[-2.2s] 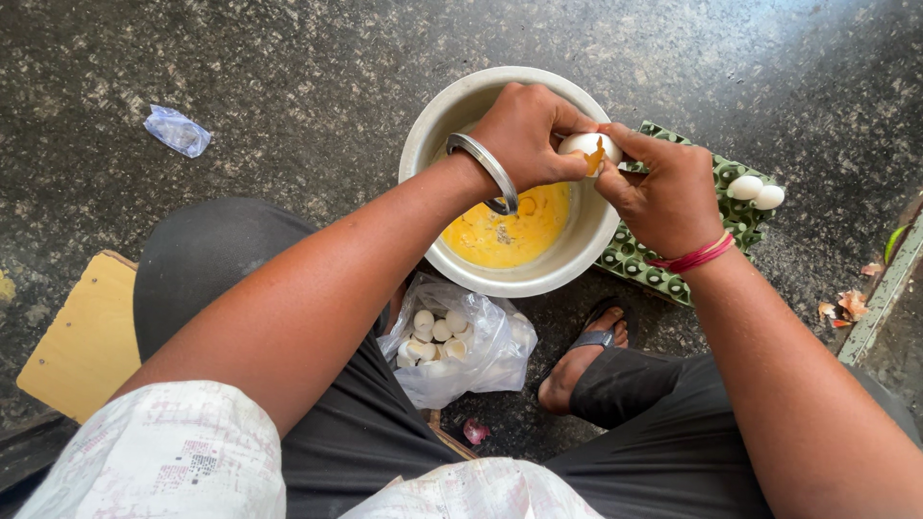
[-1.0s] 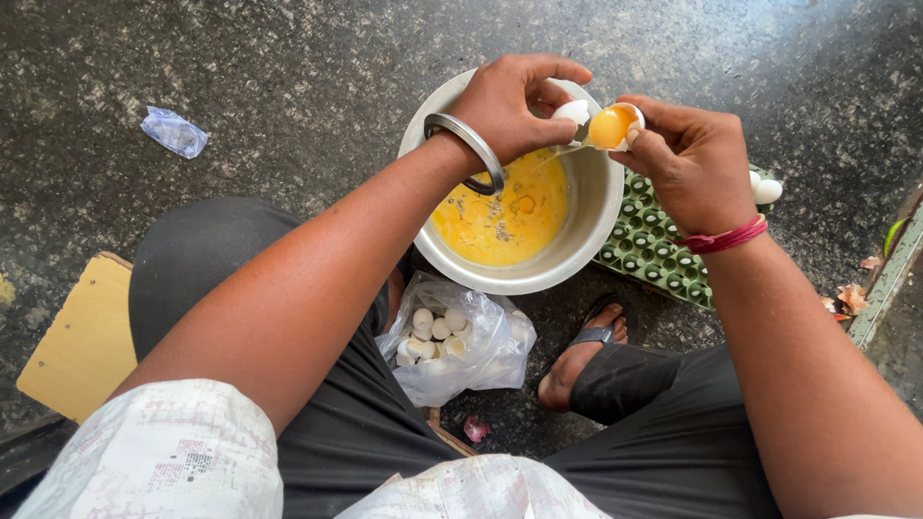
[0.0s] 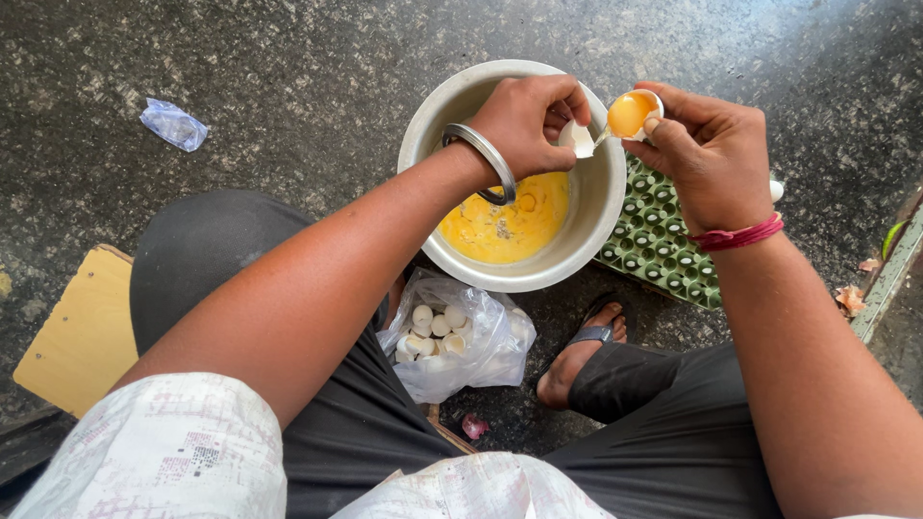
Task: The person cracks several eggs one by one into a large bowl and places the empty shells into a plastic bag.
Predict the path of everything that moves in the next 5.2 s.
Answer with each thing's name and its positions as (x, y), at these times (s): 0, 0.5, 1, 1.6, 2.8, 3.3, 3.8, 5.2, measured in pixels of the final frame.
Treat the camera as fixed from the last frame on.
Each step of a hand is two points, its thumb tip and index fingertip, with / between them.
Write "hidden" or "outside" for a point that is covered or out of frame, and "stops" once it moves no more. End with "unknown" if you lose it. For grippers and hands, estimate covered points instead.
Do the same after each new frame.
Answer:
white egg (shell): (626, 117) (641, 107) (641, 106) (625, 113) (605, 129) (599, 130) (599, 127) (664, 90)
left hand: (577, 155)/(575, 124) (543, 151)/(552, 110) (514, 151)/(532, 114) (534, 178)/(556, 121) (567, 172)/(591, 80) (574, 169)/(596, 78) (573, 167)/(595, 78) (586, 164)/(610, 80)
right hand: (651, 119)/(636, 90) (661, 113)/(646, 83) (661, 111)/(647, 80) (647, 118)/(632, 85) (619, 132)/(618, 95) (616, 135)/(618, 94) (619, 135)/(619, 91) (662, 110)/(682, 52)

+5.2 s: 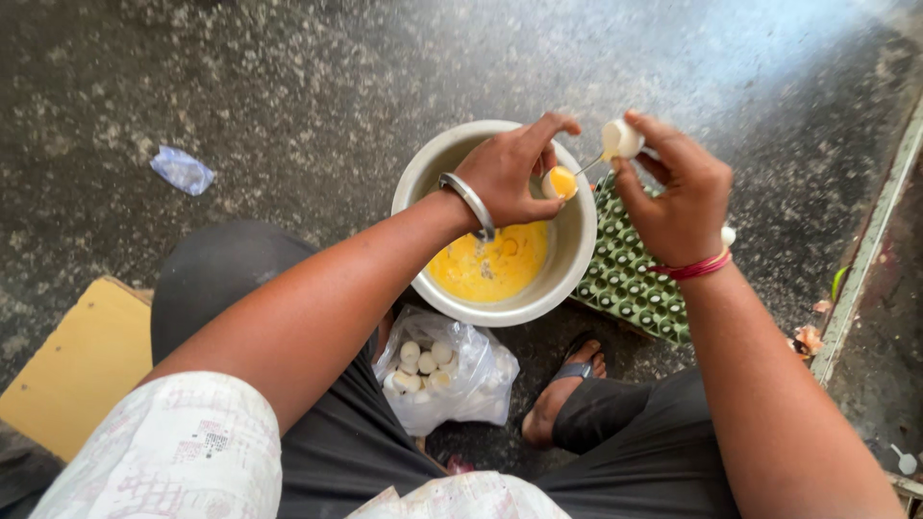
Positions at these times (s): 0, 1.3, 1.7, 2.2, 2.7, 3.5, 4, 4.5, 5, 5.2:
white egg (shell): (619, 141) (587, 178) (590, 166) (582, 138) (569, 144) (527, 217) (420, 354) hidden hidden hidden
clear plastic bag of eggshells: (446, 373) (446, 373) (446, 373) (446, 373) (446, 373) (446, 373) (446, 373) (435, 361) (447, 352) (459, 369)
left hand: (558, 203)/(574, 133) (525, 202)/(514, 153) (522, 199)/(546, 117) (566, 172)/(583, 76) (568, 172)/(575, 72) (498, 181)/(484, 120) (490, 186)/(472, 147) (511, 170)/(539, 79) (507, 164)/(530, 81) (506, 172)/(531, 89)
right hand: (618, 158)/(630, 112) (586, 190)/(586, 148) (583, 183)/(597, 136) (602, 148)/(600, 128) (579, 160)/(579, 138) (537, 226)/(541, 200) (457, 342)/(454, 324) (468, 359)/(461, 348) (491, 351)/(489, 333) (504, 371)/(502, 364)

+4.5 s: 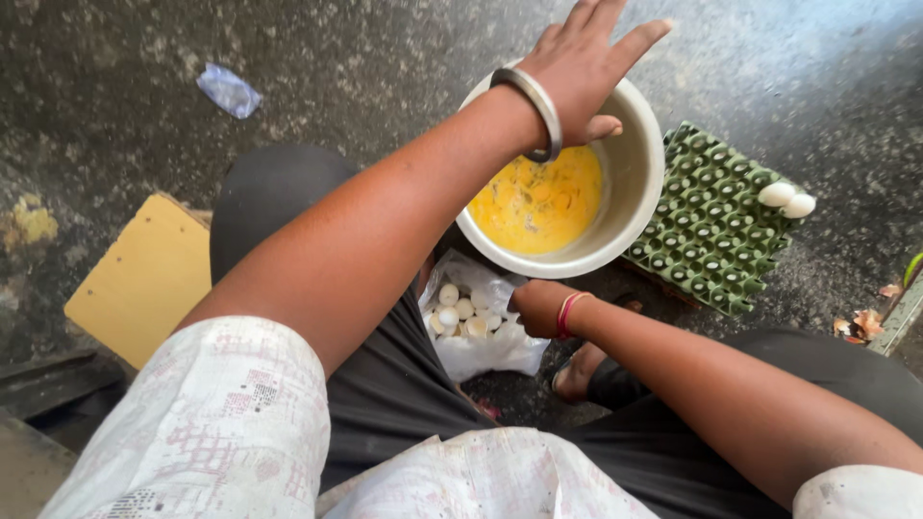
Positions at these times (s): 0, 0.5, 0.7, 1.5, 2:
clear plastic bag of eggshells: (483, 323) (504, 317) (514, 336) (510, 295) (510, 295)
left hand: (606, 130)/(665, 23) (602, 122)/(650, 25) (600, 131)/(649, 36) (567, 177)/(616, 98) (561, 196)/(619, 125)
right hand: (519, 326)/(511, 314) (550, 322)/(550, 304) (560, 344)/(558, 337) (660, 248)/(655, 227) (765, 206)/(772, 180)

